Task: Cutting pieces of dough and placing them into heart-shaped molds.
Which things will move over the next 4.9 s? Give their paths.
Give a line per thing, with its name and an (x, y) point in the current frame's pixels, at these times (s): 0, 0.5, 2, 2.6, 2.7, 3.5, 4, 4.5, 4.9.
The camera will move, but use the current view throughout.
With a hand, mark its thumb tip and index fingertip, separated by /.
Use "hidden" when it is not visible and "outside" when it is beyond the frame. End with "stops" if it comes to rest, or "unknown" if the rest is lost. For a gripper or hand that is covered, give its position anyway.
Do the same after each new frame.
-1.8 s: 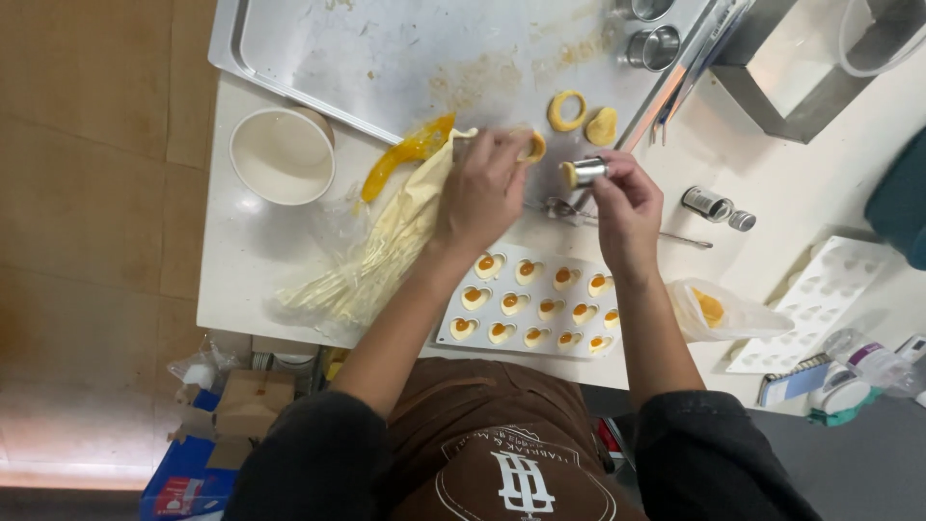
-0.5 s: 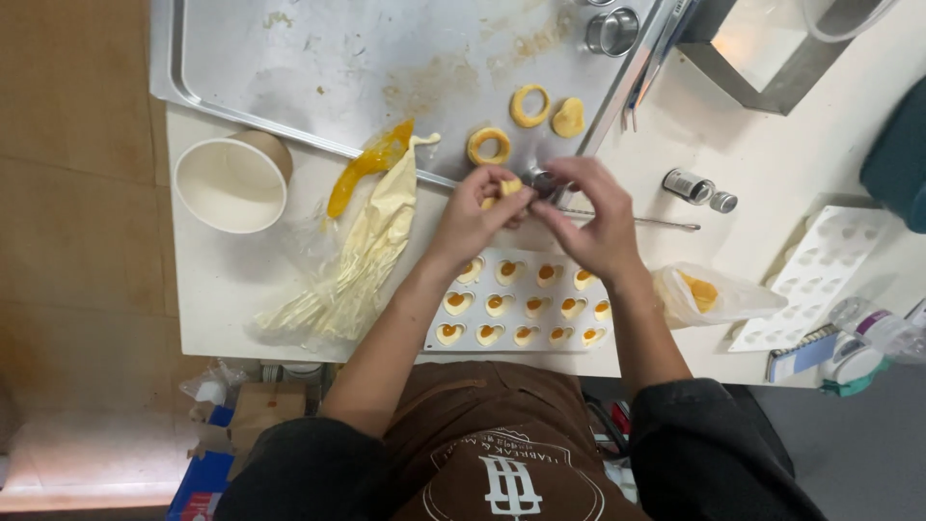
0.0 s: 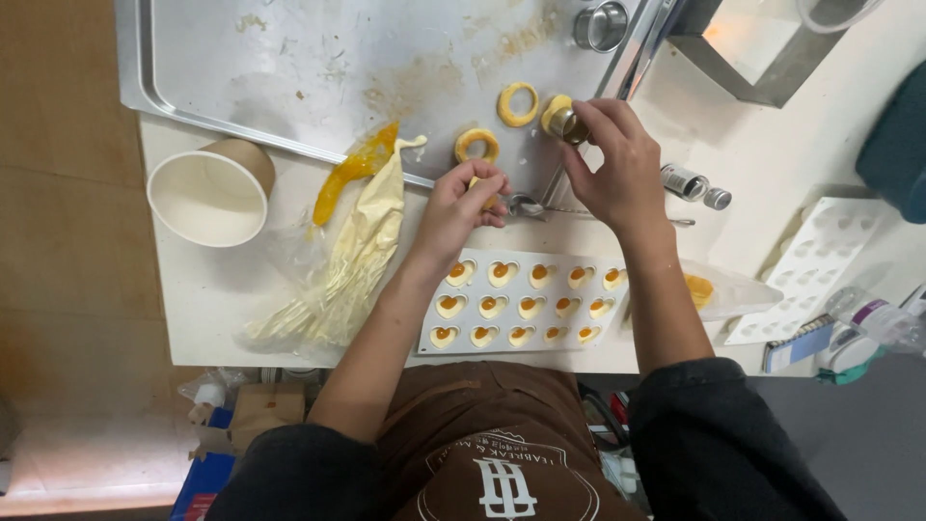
small round metal cutter: (569, 126) (564, 127) (572, 183) (564, 162) (554, 163) (537, 192) stops
heart-shaped yellow dough piece: (556, 113) (556, 113) (526, 125) (508, 123) (508, 123) (508, 123) hidden hidden hidden
bunch of small dough discs: (482, 191) (479, 201) (490, 179) (493, 197) (485, 207) (394, 318) (356, 351) (399, 354) (413, 353)
small dough disc: hidden hidden (561, 190) (515, 190) (506, 203) (459, 282) (449, 278) (452, 274) (458, 285)
left hand: (500, 177)/(505, 182) (493, 188)/(501, 188) (531, 166)/(528, 141) (515, 193)/(511, 179) (504, 208)/(498, 192) (428, 308)/(425, 289) (382, 337)/(376, 315) (406, 354)/(414, 323) (415, 348)/(426, 314)
right hand: (562, 143)/(570, 105) (564, 139)/(560, 107) (591, 187)/(576, 194) (554, 174)/(566, 175) (543, 175)/(563, 177) (474, 286)/(473, 269) (462, 278)/(461, 271) (462, 279)/(464, 273) (466, 287)/(470, 280)

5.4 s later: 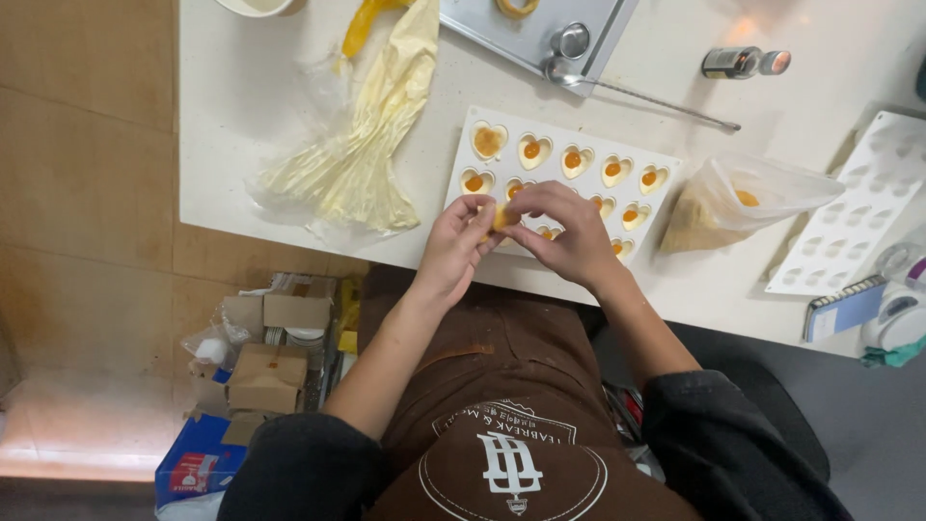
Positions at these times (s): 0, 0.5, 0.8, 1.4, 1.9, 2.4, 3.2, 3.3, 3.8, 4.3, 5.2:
bunch of small dough discs: (499, 217) (503, 221) (505, 233) (504, 231) (502, 233) (475, 227) (437, 215) (438, 215) (458, 193) (467, 222) (482, 273)
left hand: (489, 208)/(490, 203) (503, 213)/(493, 214) (512, 212)/(498, 225) (531, 239)/(521, 211) (526, 229)/(520, 210) (485, 224)/(485, 208) (445, 209)/(441, 194) (447, 208)/(443, 194) (472, 198)/(470, 187) (478, 195)/(475, 188) (485, 256)/(498, 227)
right hand: (504, 228)/(506, 211) (530, 221)/(526, 226) (521, 234)/(521, 217) (530, 235)/(534, 215) (551, 219)/(546, 206) (557, 158)/(557, 147) (542, 152)/(548, 148) (541, 152)/(546, 148) (561, 172)/(563, 170) (552, 187)/(553, 188) (489, 262)/(484, 247)

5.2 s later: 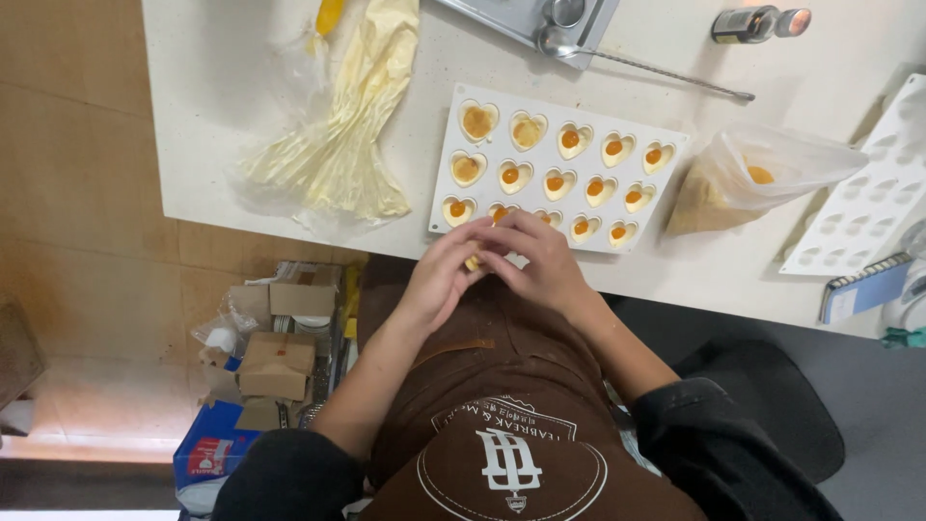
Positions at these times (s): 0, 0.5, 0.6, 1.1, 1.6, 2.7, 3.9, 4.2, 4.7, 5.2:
bunch of small dough discs: (473, 262) (458, 246) (455, 243) (442, 240) (452, 221) (461, 212) (449, 204) stops
left hand: (477, 244)/(491, 214) (467, 233)/(474, 222) (458, 242)/(467, 220) (449, 244)/(442, 224) (451, 225)/(441, 212) (455, 224)/(456, 220) (443, 211)/(440, 203) (396, 95)/(396, 87) (437, 59)/(429, 22) (781, 192)/(805, 169)
right hand: (480, 250)/(473, 235) (516, 210)/(521, 200) (522, 191)/(526, 184) (516, 180)/(520, 177) (519, 173)/(525, 173) (482, 226)/(478, 219) (519, 155)/(513, 152) outside (709, 43)/(714, 27) (811, 186)/(822, 161)

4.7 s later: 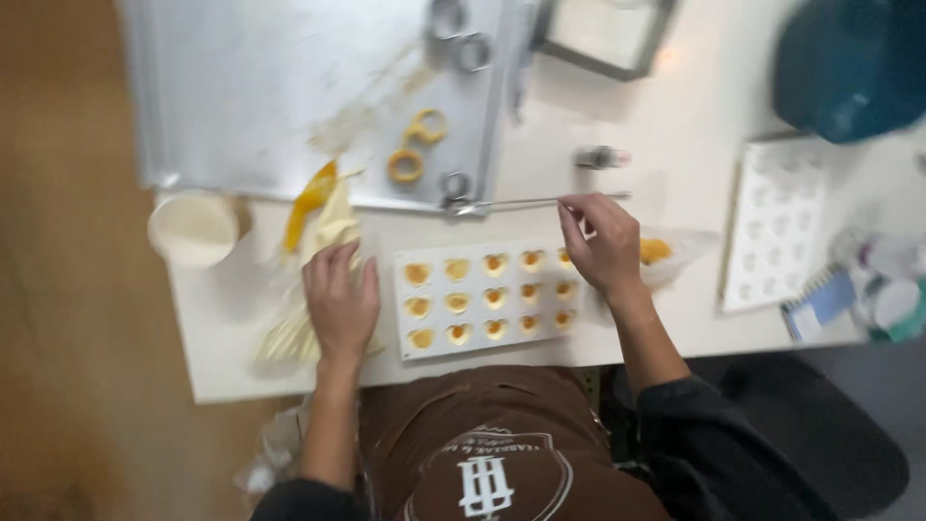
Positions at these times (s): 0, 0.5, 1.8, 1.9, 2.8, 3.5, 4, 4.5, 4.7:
clear plastic bag of dough pieces: (668, 255) (645, 246) (648, 275) (663, 284) (641, 270) stops
stack of yellow dough slices: hidden hidden (668, 268) (678, 279) (480, 262) (476, 254) (460, 233) (465, 246) (468, 253)
left hand: (373, 262)/(360, 245) (665, 277)/(675, 257) (658, 282)/(667, 257) (677, 294)/(685, 263) (473, 273)/(470, 236) (458, 256)/(457, 235) (465, 258)/(442, 220) (467, 269)/(452, 236) (467, 276)/(455, 243)
right hand: (558, 206)/(556, 199) (688, 265)/(686, 248) (695, 303)/(716, 275) (724, 301)/(751, 285) (472, 281)/(493, 266) (485, 268)/(490, 250) (470, 242)/(465, 218) (463, 271)/(474, 239) (475, 276)/(480, 248)

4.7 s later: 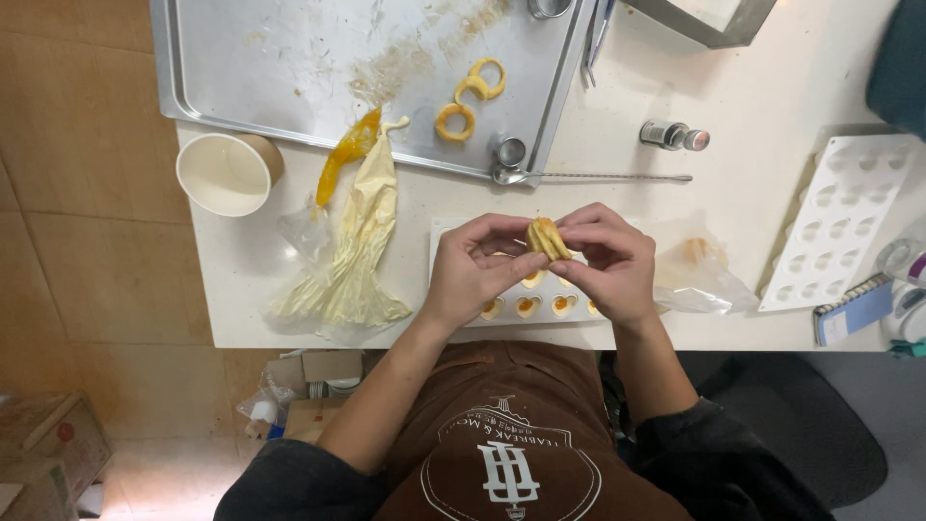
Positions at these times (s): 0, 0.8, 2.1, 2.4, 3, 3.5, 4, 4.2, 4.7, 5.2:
small round metal cutter: (509, 151) (509, 151) hidden hidden (570, 93) (539, 86) hidden hidden hidden (537, 85)
stack of yellow dough slices: (546, 239) (539, 218) (509, 144) (533, 90) (532, 90) (529, 88) (519, 79) stops
left hand: (544, 266)/(533, 225) (512, 226)/(518, 194) (513, 147)/(496, 128) (529, 103)/(527, 74) (521, 98)/(526, 73) (519, 95)/(520, 74) (468, 105)/(459, 45) (408, 149)/(394, 95) (405, 174)/(384, 121) (471, 146)/(474, 111)
right hand: (546, 262)/(559, 234) (556, 221)/(552, 199) (519, 166)/(526, 106) (516, 171)/(526, 129) (564, 113)/(574, 69) (538, 107)/(540, 63) (540, 20)/outside (524, 12)/outside (539, 2)/outside (524, 107)/(528, 72)

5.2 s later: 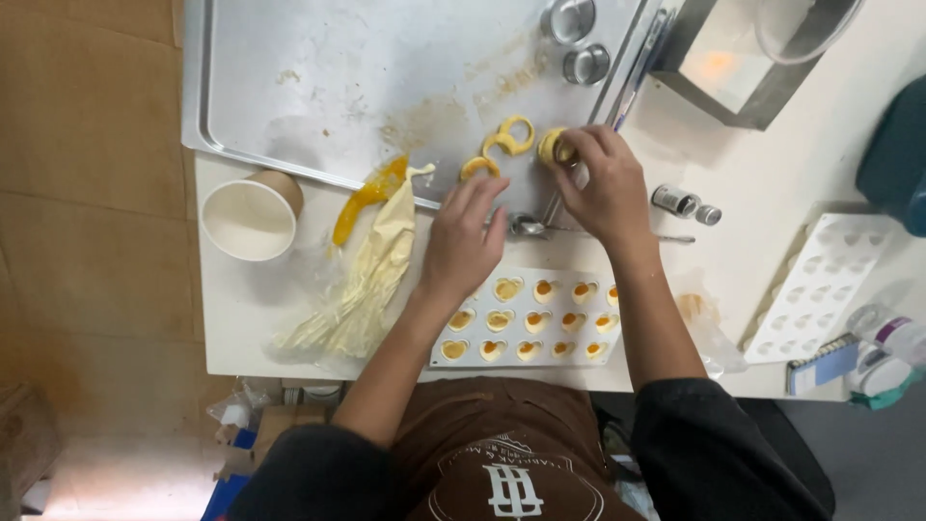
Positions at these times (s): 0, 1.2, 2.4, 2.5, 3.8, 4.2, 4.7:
small round metal cutter: (566, 151) (573, 181) (693, 358) hidden hidden hidden (635, 405)
clear plastic bag of dough pieces: (705, 324) (705, 324) (705, 324) (732, 316) (687, 309) (678, 315) (678, 315)
stack of yellow dough slices: (553, 146) (559, 165) (502, 113) stops
stack of yellow dough slices: hidden hidden hidden hidden hidden (701, 381) (580, 362)
left hand: (502, 210)/(511, 180) (546, 149)/(551, 135) (642, 264)/(645, 261) (681, 326)/(681, 321) (705, 339)/(698, 330) (692, 374)/(691, 343) (557, 352)/(559, 323)
right hand: (552, 171)/(561, 142) (574, 190)/(565, 184) (704, 333)/(691, 329) (753, 355)/(760, 341) (722, 329)/(716, 321) (688, 398)/(733, 378) (601, 383)/(596, 372)

